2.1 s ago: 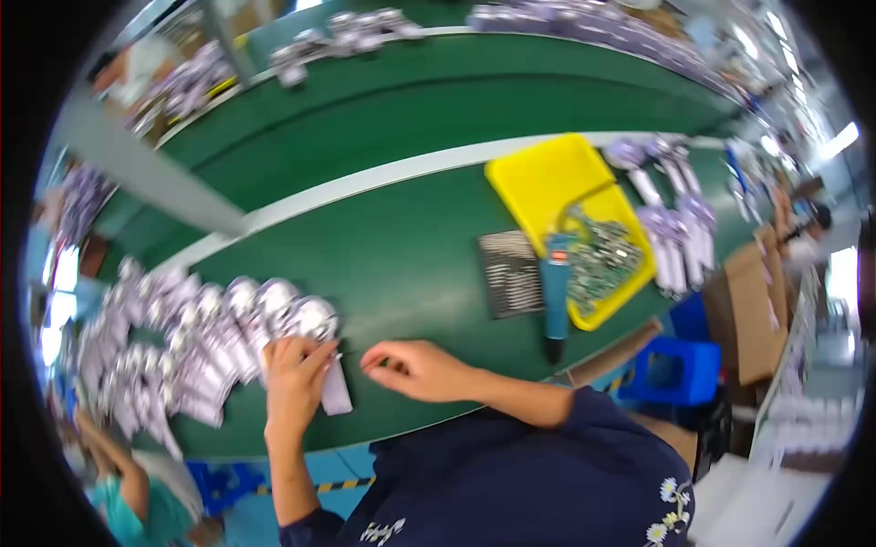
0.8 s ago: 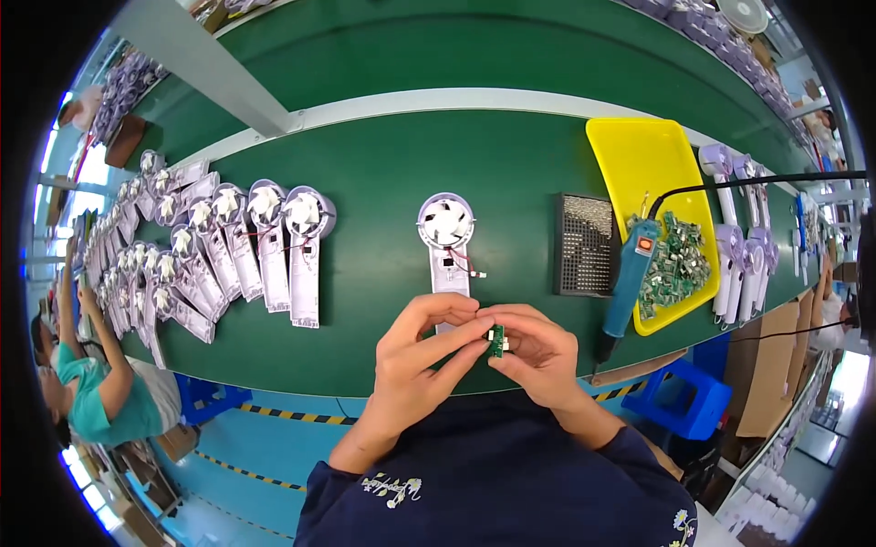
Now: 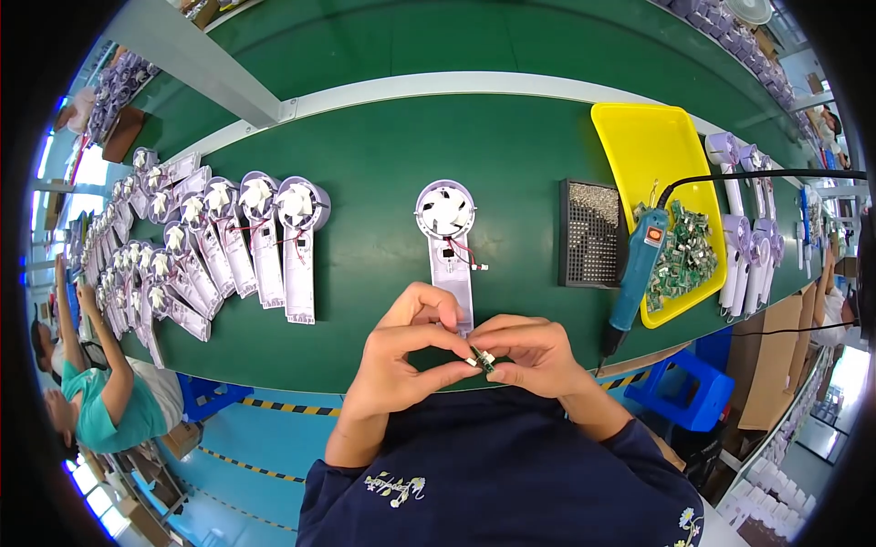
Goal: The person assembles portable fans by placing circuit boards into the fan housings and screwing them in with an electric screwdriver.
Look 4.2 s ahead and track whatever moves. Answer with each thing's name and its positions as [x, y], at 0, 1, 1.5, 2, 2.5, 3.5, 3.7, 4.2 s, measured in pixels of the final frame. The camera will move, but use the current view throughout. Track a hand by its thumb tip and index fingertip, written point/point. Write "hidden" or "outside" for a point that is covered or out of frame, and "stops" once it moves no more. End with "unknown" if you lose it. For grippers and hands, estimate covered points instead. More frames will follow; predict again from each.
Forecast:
small green circuit board: [482, 360] [507, 301] [503, 284] [465, 270] stops
left hand: [476, 369]/[470, 353] [447, 280]/[459, 228] [440, 262]/[443, 251] [445, 260]/[440, 248] [445, 271]/[441, 253] [437, 264]/[434, 251] [438, 271]/[440, 255] [435, 277]/[439, 261]
right hand: [486, 377]/[470, 340] [506, 324]/[502, 278] [500, 309]/[503, 263] [470, 292]/[467, 252] [478, 292]/[487, 245] [466, 272]/[484, 232] [469, 277]/[506, 203] [470, 280]/[506, 204]

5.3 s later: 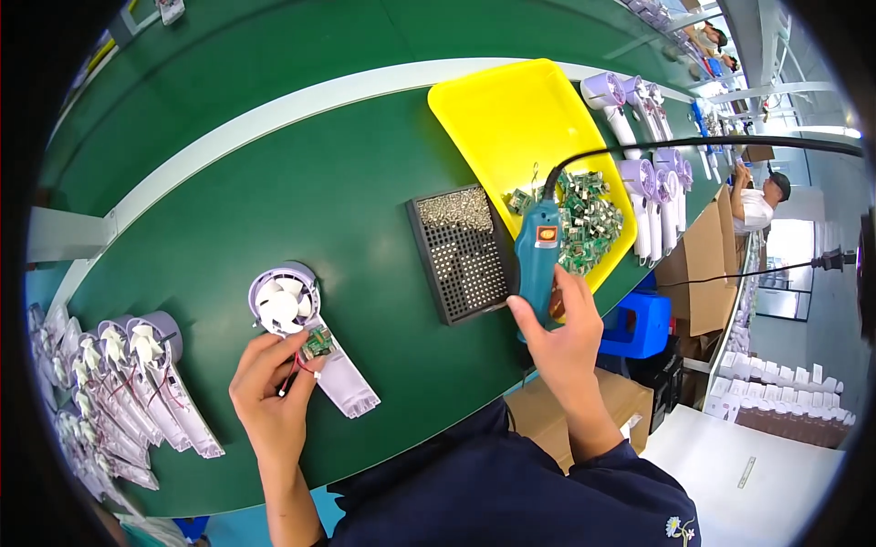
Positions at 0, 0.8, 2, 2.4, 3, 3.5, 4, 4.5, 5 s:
lilac handheld fan housing: [307, 332] [361, 279] [358, 269] [355, 268] [356, 265] [358, 265] [354, 266] [351, 269] [329, 267]
small green circuit board: [318, 343] [367, 287] [364, 278] [360, 279] [361, 277] [360, 276] [356, 280] [354, 281] [331, 277]
teal electric screwdriver: [537, 271] [556, 288] [662, 217] [594, 210] [569, 214] [583, 248] [493, 341] [488, 340] [664, 272]
left hand: [314, 363]/[299, 336] [359, 308]/[354, 275] [360, 307]/[351, 273] [360, 309]/[352, 277] [361, 309]/[352, 276] [368, 303]/[360, 269] [367, 305]/[359, 270] [369, 305]/[361, 269] [338, 290]/[335, 259]
right hand: [515, 302]/[554, 266] [514, 319]/[536, 284] [734, 299]/[626, 191] [672, 313]/[536, 172] [655, 312]/[507, 174] [676, 353]/[554, 213] [555, 464]/[446, 310] [552, 459]/[431, 307] [708, 329]/[628, 250]

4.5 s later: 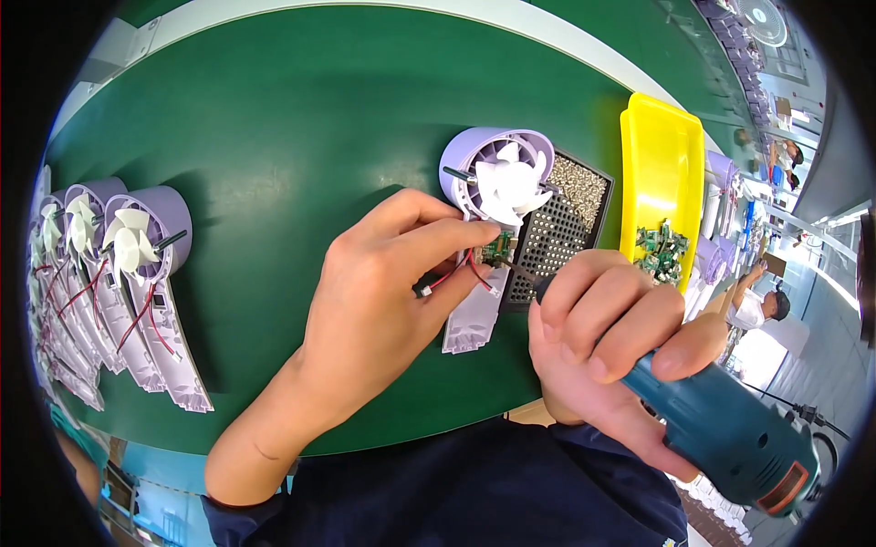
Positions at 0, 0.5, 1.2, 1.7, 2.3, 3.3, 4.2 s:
lilac handheld fan housing: [489, 230] [461, 215] [436, 74] [476, 68] [529, 89] stops
small green circuit board: [495, 249] [468, 231] [445, 79] [485, 76] [539, 89] stops
small green circuit board: hidden hidden hidden hidden hidden [485, 369] [474, 427]
teal electric screwdriver: [691, 403] [738, 368] [703, 353] [640, 193] [656, 199] [570, 309] [558, 374]
left hand: [469, 270]/[486, 229] [441, 240]/[456, 202] [421, 78]/[427, 49] [457, 74]/[473, 50] [522, 242]/[534, 82] [477, 379]/[485, 363] [465, 446]/[464, 438]
right hand: [669, 497]/[681, 367] [734, 418]/[734, 345] [700, 376]/[672, 331] [625, 232]/[651, 211] [641, 237]/[656, 219] [479, 380]/[501, 312] [470, 437]/[465, 395]

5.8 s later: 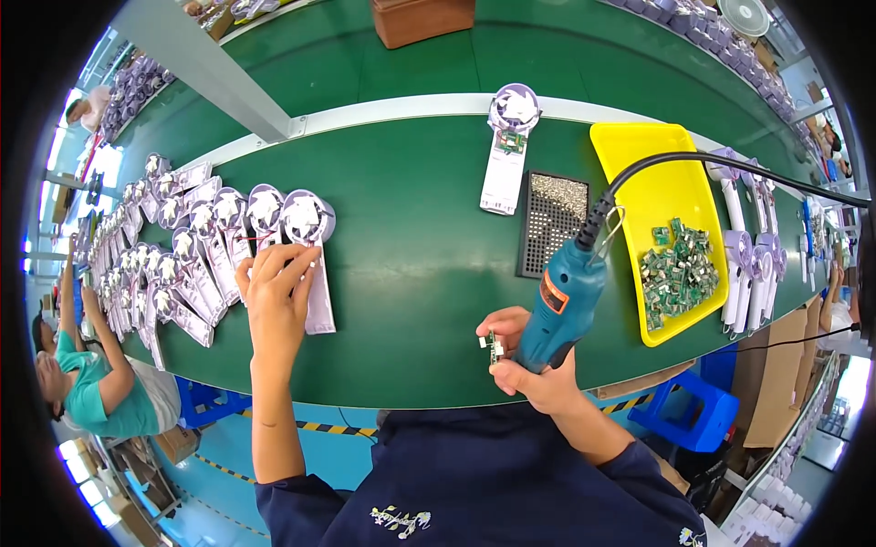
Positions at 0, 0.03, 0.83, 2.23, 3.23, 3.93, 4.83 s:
lilac handheld fan housing: [312, 254] [317, 257] [467, 318] [474, 306] [472, 302] [478, 302] [485, 271]
small green circuit board: [493, 347] [494, 346] hidden [477, 318] [474, 317] [482, 314] [490, 282]
teal electric screwdriver: [560, 309] [561, 310] [488, 299] [539, 263] [516, 267] [532, 261] [680, 213]
left hand: [311, 273]/[312, 251] [312, 272]/[315, 253] [451, 313]/[448, 302] [458, 317]/[449, 307] [456, 318]/[457, 303] [472, 330]/[470, 302] [481, 298]/[478, 271]
right hand: [490, 369]/[494, 323] [492, 369]/[496, 324] [489, 340]/[496, 307] [485, 326]/[497, 294] [482, 315]/[496, 300] [486, 318]/[500, 300] [707, 292]/[623, 184]

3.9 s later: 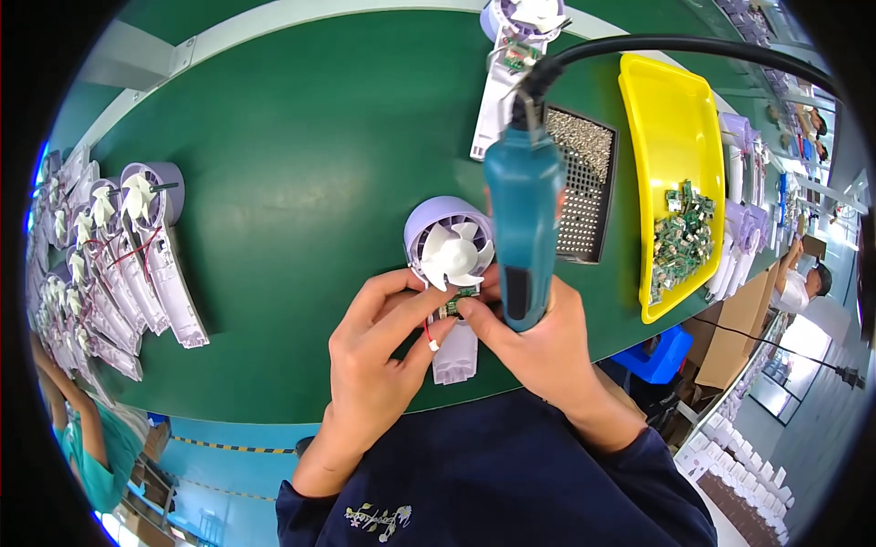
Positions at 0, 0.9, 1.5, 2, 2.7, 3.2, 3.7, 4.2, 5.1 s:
lilac handheld fan housing: [453, 286] [461, 245] [463, 245] [475, 240] stops
small green circuit board: [458, 301] [468, 258] [469, 258] [483, 253] stops
teal electric screwdriver: [524, 227] [750, 236] [746, 229] [744, 323] [700, 303] [683, 381] [683, 392] [708, 308] [702, 252]
left hand: [446, 322]/[443, 290] [456, 280]/[451, 245] [457, 278]/[455, 243] [465, 272]/[469, 236] [469, 271]/[474, 234] [471, 271]/[475, 237] [474, 269]/[474, 239] [474, 273]/[479, 238] [476, 279]/[478, 242]
right hand: [464, 305]/[480, 279] [746, 326]/[697, 176] [737, 320]/[673, 171] [771, 414]/[739, 295] [727, 385]/[658, 278] [675, 458]/[633, 342] [670, 477]/[616, 344] [743, 414]/[663, 265] [758, 307]/[697, 231]

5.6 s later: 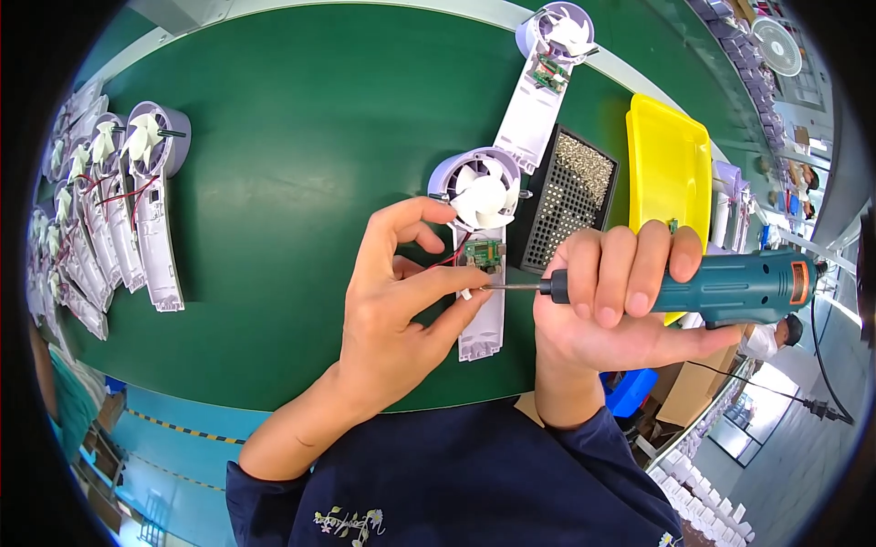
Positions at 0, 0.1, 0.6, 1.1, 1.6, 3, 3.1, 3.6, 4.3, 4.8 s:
lilac handheld fan housing: [479, 243] [479, 243] [477, 245] [475, 245] [477, 245] [480, 244] [477, 236] [444, 251] [443, 273] [435, 251]
small green circuit board: [480, 254] [480, 254] [480, 256] [478, 256] [479, 257] [483, 254] [482, 247] [451, 257] [449, 280] [438, 262]
teal electric screwdriver: [691, 287] [691, 297] [693, 297] [693, 283] [700, 302] [709, 377] [700, 334] [528, 246] [524, 251] [525, 228]
left hand: [472, 293]/[479, 277] [472, 293]/[479, 277] [467, 294]/[472, 277] [473, 296]/[474, 281] [476, 298]/[478, 286] [467, 272]/[476, 246] [463, 269]/[468, 237] [425, 255]/[425, 242] [424, 280]/[428, 265] [407, 258]/[412, 240]
right hand: [739, 347]/[690, 270] [738, 359]/[690, 279] [740, 361]/[689, 279] [738, 341]/[684, 270] [738, 373]/[663, 285] [703, 445]/[680, 339] [708, 395]/[655, 300] [479, 300]/[487, 267] [464, 308]/[461, 273] [466, 296]/[453, 251]

